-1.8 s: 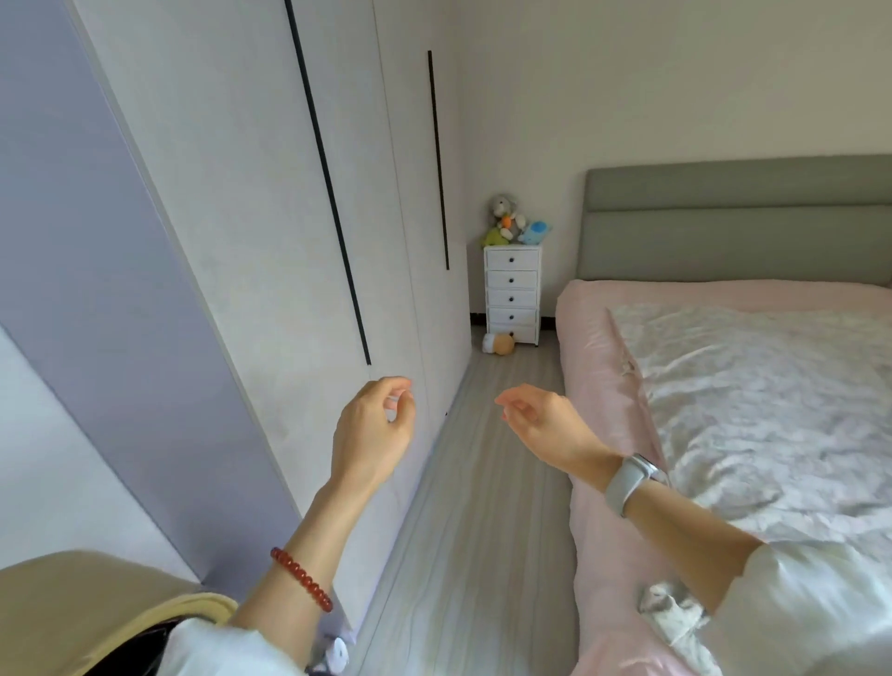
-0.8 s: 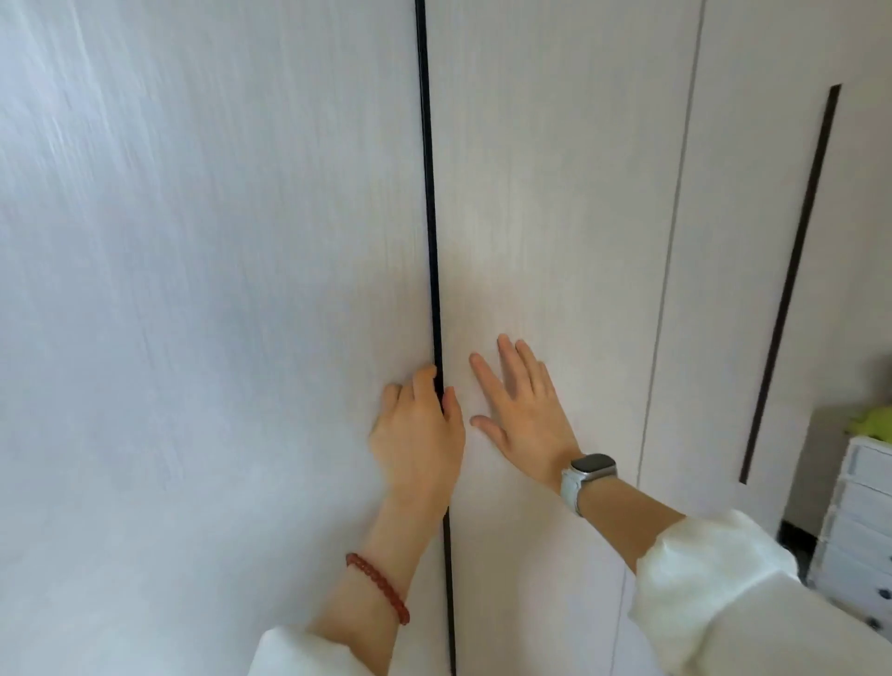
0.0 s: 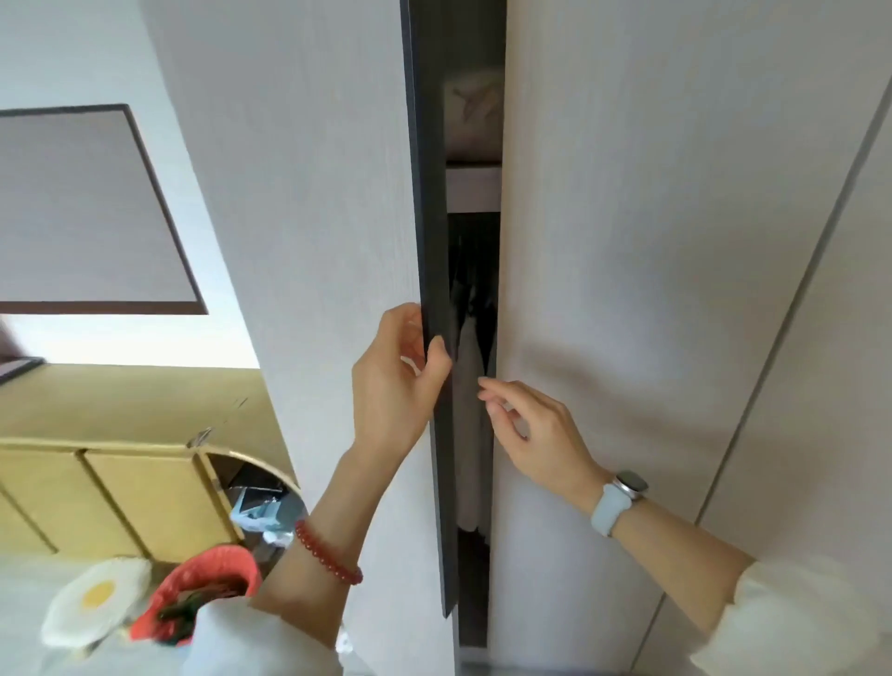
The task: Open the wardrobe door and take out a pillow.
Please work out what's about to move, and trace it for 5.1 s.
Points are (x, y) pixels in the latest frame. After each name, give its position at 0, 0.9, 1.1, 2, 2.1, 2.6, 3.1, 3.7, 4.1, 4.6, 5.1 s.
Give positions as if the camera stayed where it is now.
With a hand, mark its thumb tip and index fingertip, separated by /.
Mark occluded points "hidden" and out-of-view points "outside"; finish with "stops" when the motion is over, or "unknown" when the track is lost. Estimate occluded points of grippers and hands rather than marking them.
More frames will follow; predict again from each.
wardrobe door with long black handle: (334, 279) (4, 373) outside (236, 285) stops
plain pale wardrobe door: (655, 293) (655, 293) (655, 293) (645, 210) (641, 218) (715, 310) outside outside stops
left hand: (438, 341)/(429, 315) outside (129, 467)/(97, 397) (513, 247)/(518, 204) (516, 255)/(527, 206) (650, 336)/(710, 263) outside outside (496, 145)/(500, 101) (444, 142)/(454, 116) (407, 147)/(431, 89)
right hand: (489, 406)/(476, 379) (218, 488)/(184, 464) (330, 417)/(305, 397) (566, 290)/(553, 252) (568, 305)/(559, 265) (703, 382)/(719, 332) outside outside (631, 176)/(634, 135) (532, 130)/(543, 82) (572, 156)/(578, 100)

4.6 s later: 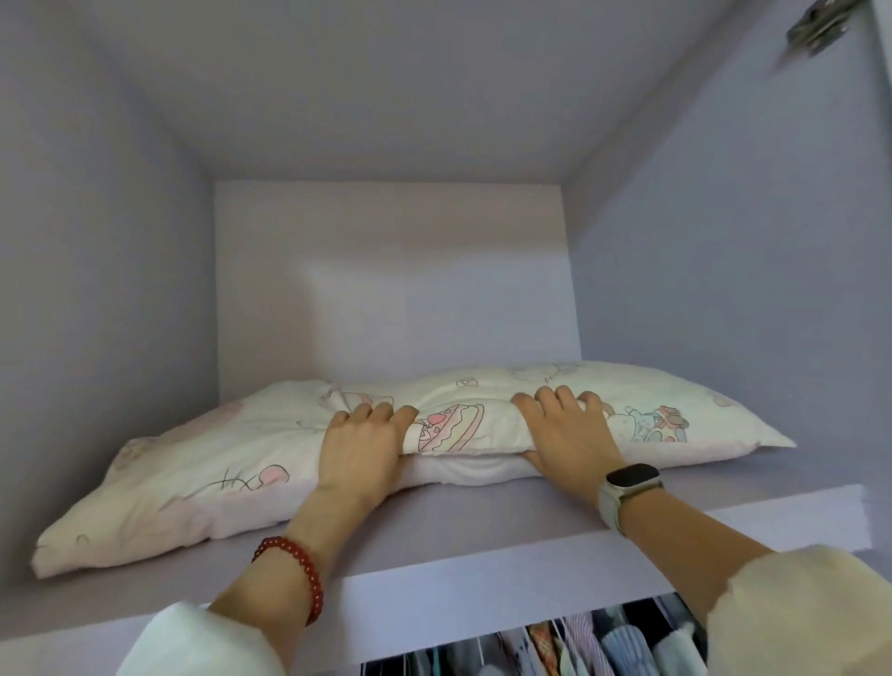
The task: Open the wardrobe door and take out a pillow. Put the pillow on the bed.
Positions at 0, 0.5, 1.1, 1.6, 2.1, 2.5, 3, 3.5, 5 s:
plain pale wardrobe door: (882, 35) (882, 35) (882, 35) (882, 35) outside hidden hidden hidden hidden
Hello Kitty print pillow: (432, 432) (529, 568) hidden hidden hidden hidden hidden hidden hidden
left hand: (384, 468)/(397, 432) (336, 599)/(392, 475) unknown
right hand: (511, 443)/(513, 386) (688, 571)/(679, 475) unknown

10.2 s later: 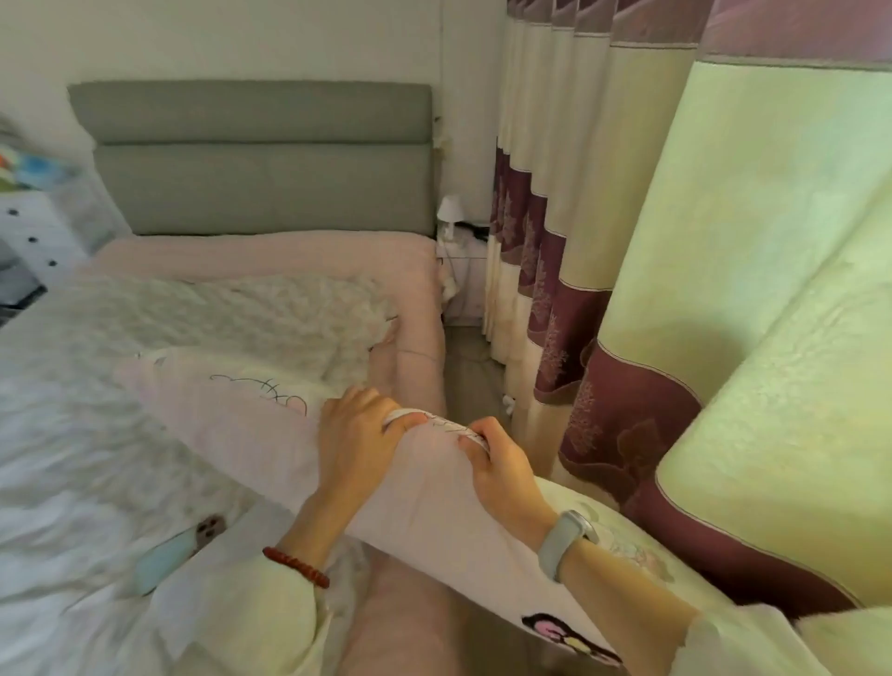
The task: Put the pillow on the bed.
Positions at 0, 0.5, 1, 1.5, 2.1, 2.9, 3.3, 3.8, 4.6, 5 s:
Hello Kitty print pillow: (418, 495) (398, 442) (383, 272) (415, 227) (379, 172) (358, 220) (353, 230) (329, 225) (332, 236) (341, 226)
left hand: (418, 416)/(394, 429) (375, 364)/(362, 376) (371, 230)/(363, 243) (392, 178)/(383, 202) (359, 137)/(356, 146) (347, 229)/(330, 238) (340, 233)/(331, 231) (313, 230)/(300, 242) (343, 244)/(332, 261) (371, 231)/(351, 231)
right hand: (463, 432)/(466, 438) (410, 363)/(411, 365) (402, 242)/(403, 241) (414, 194)/(414, 194) (380, 143)/(381, 145) (377, 209)/(374, 210) (358, 212)/(364, 212) (331, 203)/(336, 205) (367, 218)/(369, 220) (367, 224)/(359, 218)

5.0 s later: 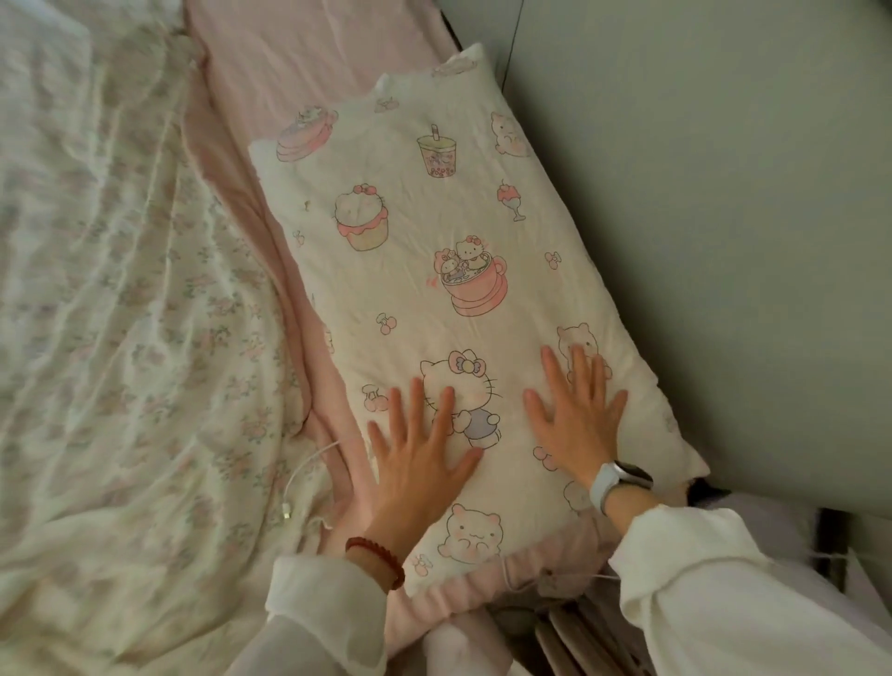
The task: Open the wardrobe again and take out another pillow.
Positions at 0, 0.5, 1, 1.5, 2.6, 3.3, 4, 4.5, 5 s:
left hand: (477, 440)/(444, 381) (244, 580)/(218, 531) outside outside unknown
right hand: (529, 389)/(547, 344) (355, 566)/(377, 512) outside outside outside outside outside outside outside

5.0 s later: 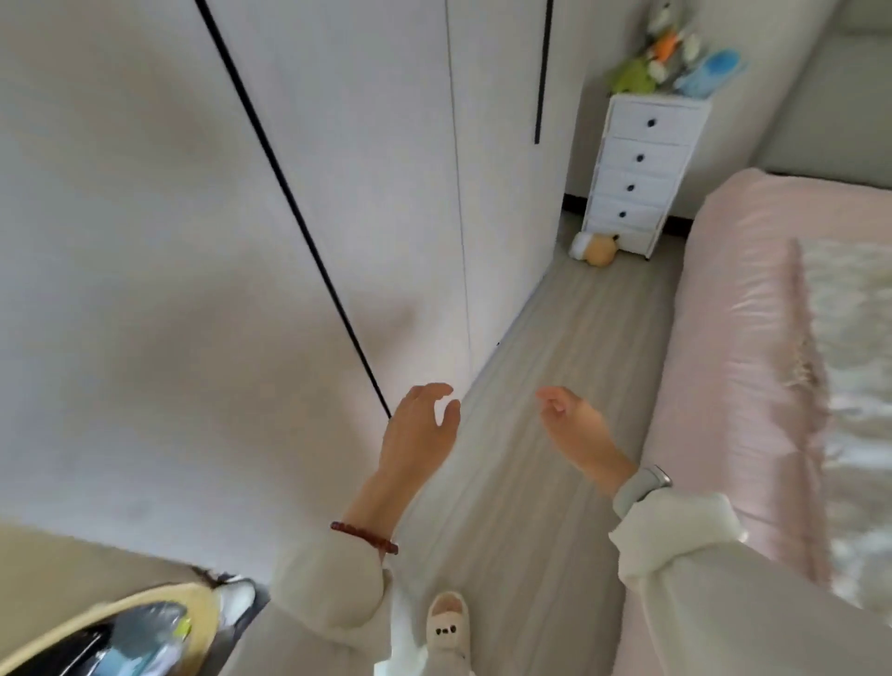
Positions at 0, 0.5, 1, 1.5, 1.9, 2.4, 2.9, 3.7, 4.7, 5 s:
wardrobe door with long black handle: (495, 153) (495, 153) (495, 153) (495, 153) outside outside outside outside hidden hidden
plain pale wardrobe door: (557, 125) (557, 125) (557, 125) (557, 125) (557, 125) (557, 125) (557, 125) (557, 125) outside outside
left hand: (450, 399)/(450, 386) (606, 146)/(607, 142) outside outside outside outside outside outside outside outside
right hand: (547, 406)/(534, 396) (669, 187)/(663, 185) (657, 9)/(649, 2) outside outside outside outside outside outside outside

